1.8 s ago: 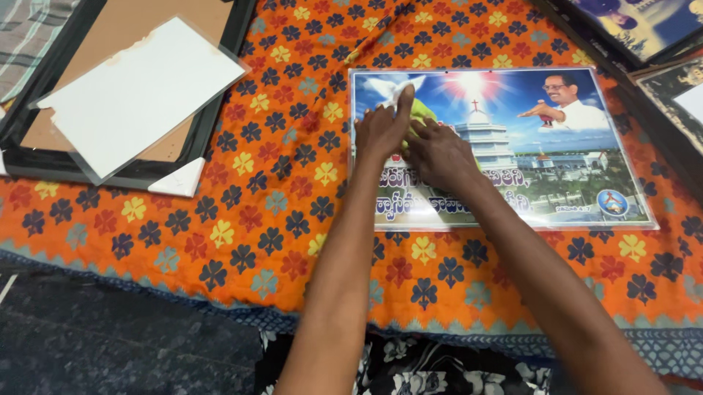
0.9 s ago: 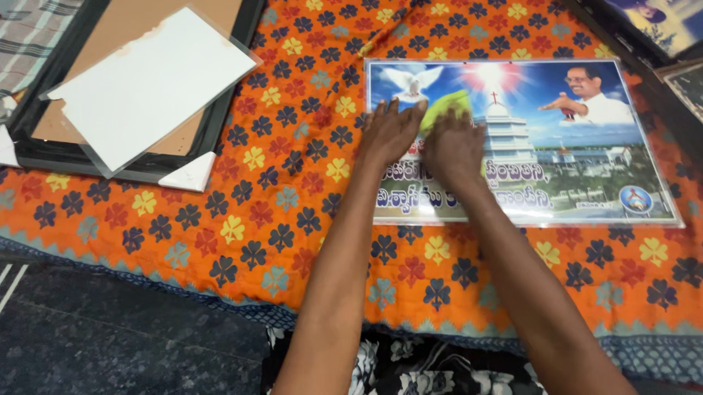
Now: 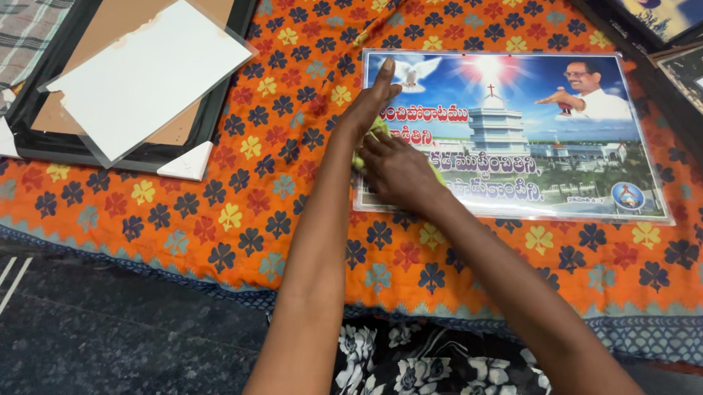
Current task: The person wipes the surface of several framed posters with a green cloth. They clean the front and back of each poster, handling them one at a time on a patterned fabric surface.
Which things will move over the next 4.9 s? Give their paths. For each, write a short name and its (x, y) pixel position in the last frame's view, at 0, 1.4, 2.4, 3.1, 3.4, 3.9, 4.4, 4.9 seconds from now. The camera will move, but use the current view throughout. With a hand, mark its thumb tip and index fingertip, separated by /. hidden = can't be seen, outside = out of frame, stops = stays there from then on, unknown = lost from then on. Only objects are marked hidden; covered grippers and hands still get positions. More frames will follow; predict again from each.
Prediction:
green cloth: (384, 143) (411, 141) (460, 140) (473, 136) (519, 133) (550, 141) (555, 143) (600, 141)
left hand: (387, 65)/(395, 82) (401, 83)/(410, 96) (434, 131)/(415, 113) (442, 154)/(409, 123) (440, 155)/(413, 124) (475, 169)/(443, 148) (461, 170)/(496, 142) (534, 181)/(517, 145)
right hand: (367, 169)/(366, 149) (392, 165)/(399, 145) (455, 161)/(464, 155) (463, 166)/(469, 147) (498, 163)/(502, 149) (526, 169)/(533, 154) (542, 174)/(550, 154) (563, 170)/(572, 155)

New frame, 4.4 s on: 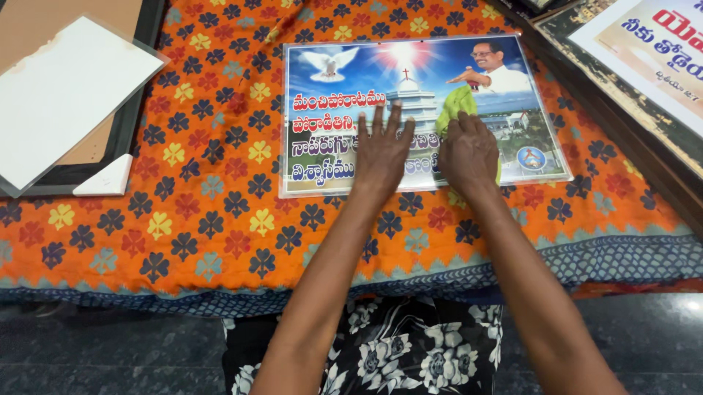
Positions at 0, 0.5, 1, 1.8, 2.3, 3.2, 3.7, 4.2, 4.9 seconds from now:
green cloth: (459, 110) (495, 102) (483, 105) (513, 107) (511, 108) (493, 83) (482, 67) (475, 51) (469, 46)
left hand: (384, 147)/(410, 117) (447, 146)/(428, 117) (444, 147)/(434, 117) (463, 131)/(452, 109) (485, 149)/(477, 119) (489, 150)/(476, 116) (478, 129)/(471, 111) (480, 131)/(456, 94) (472, 124)/(453, 88)
right hand: (454, 139)/(458, 120) (471, 132)/(476, 119) (479, 132)/(482, 117) (496, 135)/(502, 119) (511, 137)/(515, 120) (486, 108)/(486, 99) (482, 93)/(479, 78) (468, 68)/(470, 61) (459, 72)/(464, 59)

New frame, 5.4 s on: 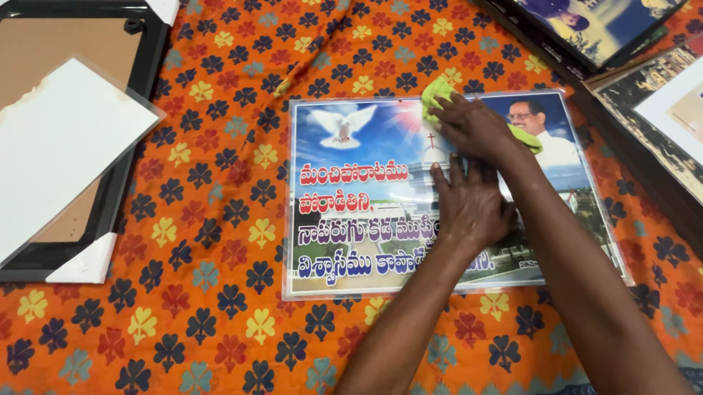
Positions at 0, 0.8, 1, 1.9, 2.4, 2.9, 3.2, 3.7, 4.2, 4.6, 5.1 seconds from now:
laminated church poster: (442, 184) (437, 190) (444, 189) (441, 187) (443, 192) (434, 187) (430, 187) (438, 194) (436, 189) (428, 192) (440, 177)
green cloth: (445, 101) (477, 121) (449, 104) (384, 105) (387, 98) (317, 94) (308, 94) (392, 161) (333, 103) (301, 106) (356, 174)
left hand: (508, 209)/(480, 158) (435, 164)/(399, 132) (432, 168)/(400, 134) (364, 158)/(334, 129) (356, 157)/(337, 130) (356, 142)/(317, 116) (360, 142)/(312, 110) (351, 144)/(316, 115) (343, 141)/(309, 112) (325, 143)/(296, 111) (318, 100)/(318, 139)
right hand: (440, 131)/(432, 112) (458, 133)/(464, 102) (435, 131)/(439, 105) (385, 132)/(385, 112) (371, 122)/(379, 100) (317, 124)/(308, 104) (307, 121)/(297, 99) (325, 169)/(315, 134) (327, 145)/(323, 112) (303, 137)/(300, 108) (321, 191)/(316, 172)

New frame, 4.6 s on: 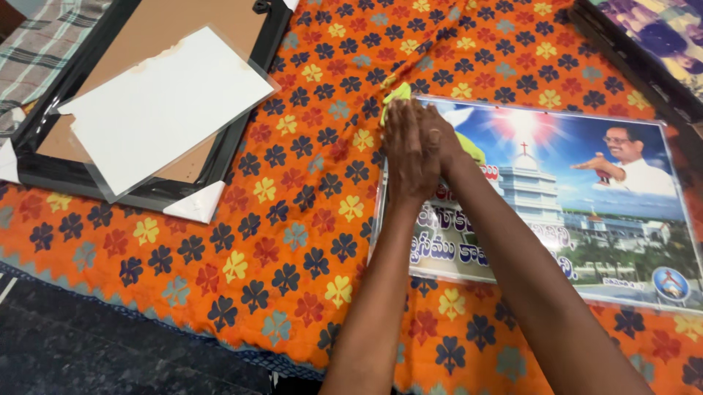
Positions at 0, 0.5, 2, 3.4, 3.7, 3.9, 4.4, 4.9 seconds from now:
laminated church poster: (529, 197) (533, 187) (536, 199) (554, 206) (547, 202) (551, 204) (554, 206) (540, 203)
green cloth: (400, 99) (449, 170) (478, 260) (516, 204) (506, 208) (581, 213) (590, 220) (565, 219)
left hand: (436, 134)/(404, 101) (427, 93)/(411, 132) (448, 142)/(426, 135) (485, 204)/(464, 178) (478, 211)/(461, 176) (478, 212)/(463, 176) (477, 214)/(462, 178) (528, 229)/(535, 199)
right hand: (396, 128)/(397, 100) (412, 180)/(408, 162) (390, 256)/(387, 231) (501, 240)/(514, 206) (502, 239)/(513, 209) (543, 242)/(564, 212) (569, 242)/(577, 219) (554, 255)/(563, 217)

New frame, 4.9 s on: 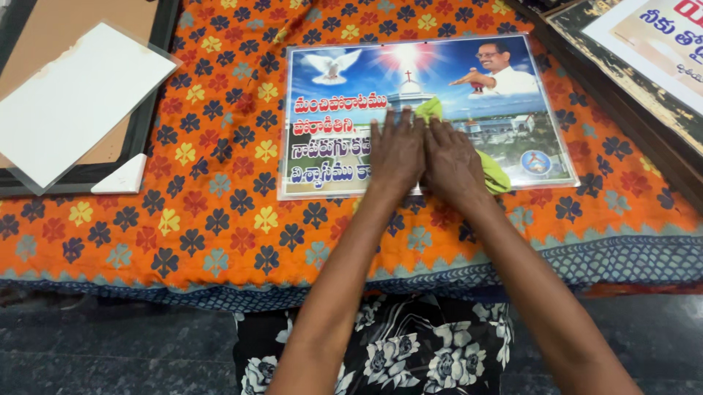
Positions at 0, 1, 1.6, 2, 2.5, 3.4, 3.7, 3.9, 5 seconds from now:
laminated church poster: (417, 113) (419, 109) (414, 110) (413, 114) (408, 120) (434, 87) (445, 31) outside (413, 122)
green cloth: (437, 121) (535, 114) (521, 119) (560, 122) (573, 173) (590, 126) (599, 101) (610, 71) (368, 112)
left hand: (412, 137)/(415, 112) (460, 143)/(450, 120) (512, 174)/(508, 136) (534, 200)/(518, 167) (519, 194)/(517, 175) (591, 36)/outside unknown
right hand: (437, 152)/(437, 120) (510, 139)/(521, 119) (524, 151)/(522, 128) (551, 142)/(554, 114) (587, 161)/(569, 147) (417, 124)/(453, 88) (483, 31)/outside (494, 14)/outside (380, 142)/(374, 112)

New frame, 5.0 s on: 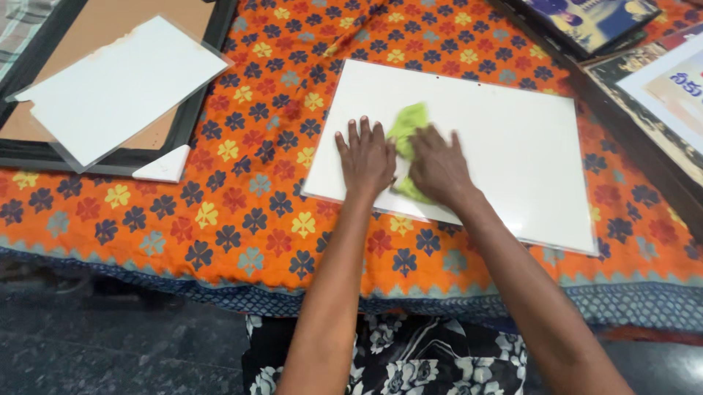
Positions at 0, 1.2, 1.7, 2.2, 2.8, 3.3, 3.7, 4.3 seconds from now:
laminated church poster: (453, 151) (456, 147) (453, 146) (452, 149) (444, 137) (441, 137) (450, 142) (451, 140)
green cloth: (410, 137) (385, 136) (373, 175) (384, 136) (337, 106) (325, 94) (331, 73) (368, 73)
left hand: (391, 141)/(376, 127) (354, 123)/(355, 107) (352, 87)/(361, 106) (350, 95)/(350, 112) (365, 127)/(339, 96) (375, 128)/(340, 99) (364, 139)/(338, 102) (368, 136)/(342, 113)
right hand: (418, 166)/(414, 137) (365, 171)/(361, 156) (328, 199)/(321, 192) (362, 159)/(366, 146) (345, 161)/(336, 131) (334, 123)/(327, 100) (339, 98)/(323, 81) (366, 98)/(358, 79)

